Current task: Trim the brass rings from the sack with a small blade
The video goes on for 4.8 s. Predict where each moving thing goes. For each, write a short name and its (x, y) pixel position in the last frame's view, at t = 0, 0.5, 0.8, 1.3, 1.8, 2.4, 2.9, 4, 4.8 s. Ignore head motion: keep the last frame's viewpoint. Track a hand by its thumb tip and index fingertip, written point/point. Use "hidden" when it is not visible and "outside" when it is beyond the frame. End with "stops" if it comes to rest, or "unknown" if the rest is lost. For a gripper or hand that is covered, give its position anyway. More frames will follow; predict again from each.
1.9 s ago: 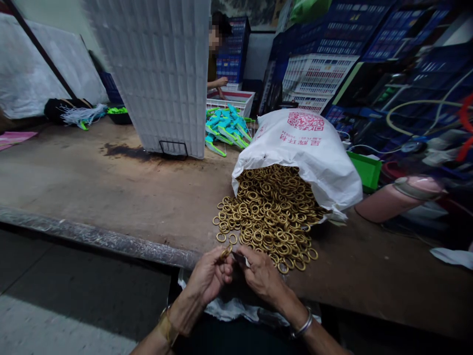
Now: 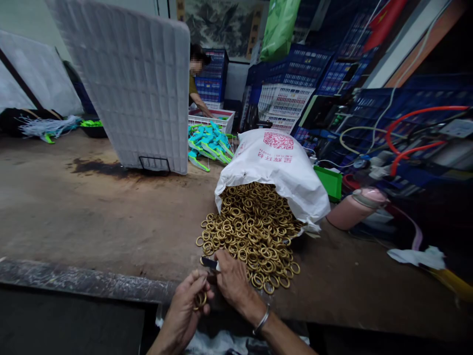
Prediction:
small dark blade: (210, 263) (233, 270) (234, 265) (232, 278) (223, 290) (207, 273) (200, 266) (233, 265) (221, 280)
brass ring: hidden (218, 273) (219, 278) (221, 288) (219, 289) (200, 311) hidden hidden hidden
brass ring: (205, 260) (205, 260) (205, 260) (205, 260) (205, 260) (205, 260) hidden (218, 275) (213, 280)
handful of brass rings: hidden hidden hidden hidden hidden (191, 347) (184, 321) (205, 283) (203, 287)
left hand: (208, 275)/(206, 275) (220, 273)/(217, 283) (220, 277)/(221, 285) (219, 286)/(219, 299) (222, 285)/(221, 294) (199, 308)/(203, 322) (190, 290)/(194, 296) (220, 272)/(219, 283) (216, 276)/(214, 284)
right hand: (225, 270)/(214, 262) (220, 269)/(223, 279) (221, 271)/(225, 281) (228, 282)/(223, 287) (235, 295)/(224, 292) (223, 280)/(213, 267) (216, 266)/(208, 262) (221, 267)/(224, 277) (232, 288)/(222, 281)

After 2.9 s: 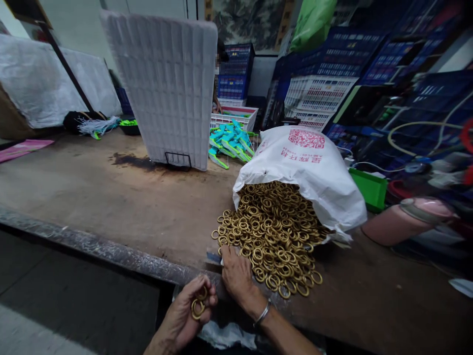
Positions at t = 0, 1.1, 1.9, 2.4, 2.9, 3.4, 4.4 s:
small dark blade: (214, 258) (247, 261) (234, 275) (220, 251) (226, 247) (246, 259) (237, 272)
brass ring: hidden (225, 246) (225, 246) (228, 254) (231, 262) (234, 271) (230, 266)
handful of brass rings: (198, 304) (218, 273) (216, 277) (206, 295) (204, 285) (217, 276) (218, 272)
left hand: (205, 278)/(208, 284) (234, 266)/(232, 276) (229, 269)/(227, 276) (215, 270)/(219, 278) (210, 266)/(212, 270) (232, 269)/(235, 268) (230, 264)/(228, 274)
right hand: (230, 260)/(222, 256) (235, 262)/(238, 272) (245, 284)/(235, 276) (232, 259)/(226, 245) (235, 255)/(229, 250) (235, 268)/(237, 275) (244, 278)/(235, 274)

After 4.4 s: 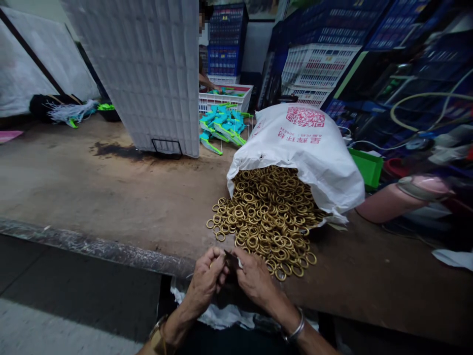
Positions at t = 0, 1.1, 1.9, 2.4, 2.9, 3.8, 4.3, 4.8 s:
small dark blade: (233, 259) (215, 238) (236, 253) (247, 255) (238, 261) (211, 236) (208, 232) (222, 240)
brass ring: (220, 236) hidden (224, 257) (233, 264) (230, 264) hidden hidden hidden
handful of brass rings: (213, 263) (194, 275) (210, 263) hidden hidden (194, 287) (194, 282) (194, 276)
left hand: (225, 254)/(224, 263) (201, 257)/(203, 256) (224, 256)/(224, 263) (231, 261)/(230, 272) (228, 260)/(229, 271) (200, 265)/(208, 276) unknown
right hand: (240, 265)/(231, 262) (225, 245)/(221, 233) (229, 255)/(229, 259) (236, 256)/(238, 264) (241, 267)/(235, 269) (224, 245)/(219, 235) (221, 240)/(218, 229) (232, 252)/(224, 241)

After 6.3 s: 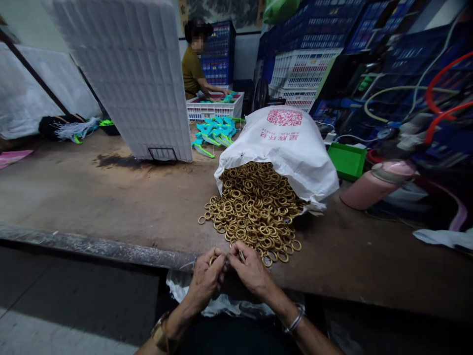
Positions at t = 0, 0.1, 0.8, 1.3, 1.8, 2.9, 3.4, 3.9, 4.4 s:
small dark blade: (241, 255) (242, 255) (248, 255) (253, 256) (253, 259) (270, 248) (256, 256) (254, 253) (241, 268)
brass ring: (227, 257) (229, 257) (233, 254) (236, 257) (235, 276) hidden hidden hidden hidden
brass ring: hidden hidden hidden hidden hidden (258, 254) (240, 258) (239, 263) (232, 264)
handful of brass rings: (213, 259) (216, 261) (220, 257) (219, 260) (219, 279) hidden hidden hidden hidden
left hand: (227, 254)/(225, 265) (229, 255)/(228, 267) (235, 255)/(233, 261) (235, 257)/(232, 260) (236, 275)/(232, 283) (237, 280)/(237, 276) (241, 263)/(243, 270) (239, 263)/(238, 269) (234, 261)/(232, 266)
right hand: (229, 253)/(233, 259) (231, 255)/(235, 260) (234, 251)/(237, 255) (243, 252)/(241, 259) (268, 271)/(256, 261) (260, 244)/(260, 248) (242, 256)/(243, 261) (242, 254)/(239, 261) (249, 277)/(239, 270)

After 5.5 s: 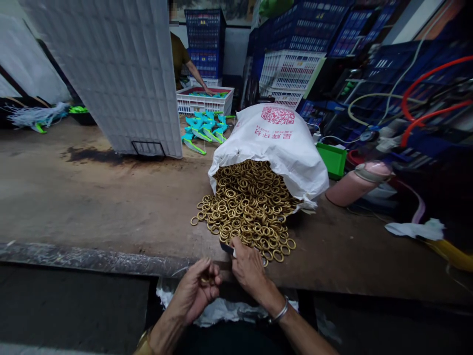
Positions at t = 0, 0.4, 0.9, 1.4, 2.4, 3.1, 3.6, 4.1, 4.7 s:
small dark blade: (228, 248) (241, 251) (238, 253) (227, 266) (226, 252) (242, 244) (239, 247) (239, 248) (227, 260)
brass ring: hidden (222, 259) (223, 264) (219, 265) (203, 277) hidden hidden hidden hidden
brass ring: hidden hidden hidden hidden hidden (225, 250) (225, 252) (225, 255) (220, 259)
left hand: (210, 259)/(211, 270) (223, 257)/(222, 257) (222, 260)/(222, 273) (222, 259)/(218, 268) (209, 255)/(208, 264) (223, 249)/(224, 254) (228, 256)/(225, 265) (230, 254)/(228, 269) (227, 257)/(223, 269)
right hand: (238, 256)/(230, 250) (228, 254)/(230, 268) (228, 253)/(231, 263) (239, 273)/(228, 263) (237, 256)/(232, 252) (229, 244)/(232, 256) (228, 248)/(232, 257) (228, 248)/(230, 257) (239, 268)/(227, 260)

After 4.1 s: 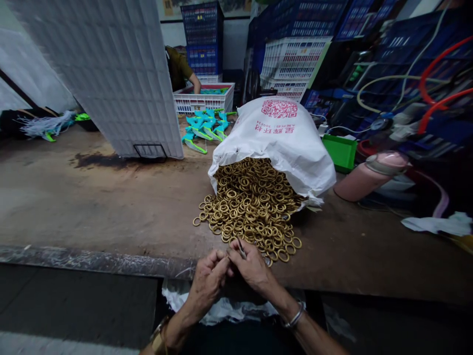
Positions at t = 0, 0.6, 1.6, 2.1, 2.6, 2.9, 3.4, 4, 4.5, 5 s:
small dark blade: (241, 248) (231, 261) (227, 227) (238, 231) (237, 239) (239, 240) (236, 260) (230, 243) (232, 240) (241, 252)
brass ring: hidden hidden hidden (220, 236) (222, 238) (224, 246) (228, 258) hidden hidden hidden
handful of brass rings: hidden hidden hidden hidden hidden hidden hidden (206, 290) (202, 292) (207, 267)
right hand: (230, 249)/(233, 258) (242, 268)/(230, 260) (237, 235)/(228, 227) (221, 231)/(223, 240) (224, 237)/(228, 246) (227, 240)/(229, 250) (247, 266)/(237, 260) (242, 249)/(237, 242) (239, 245)/(236, 244) (226, 253)/(230, 259)

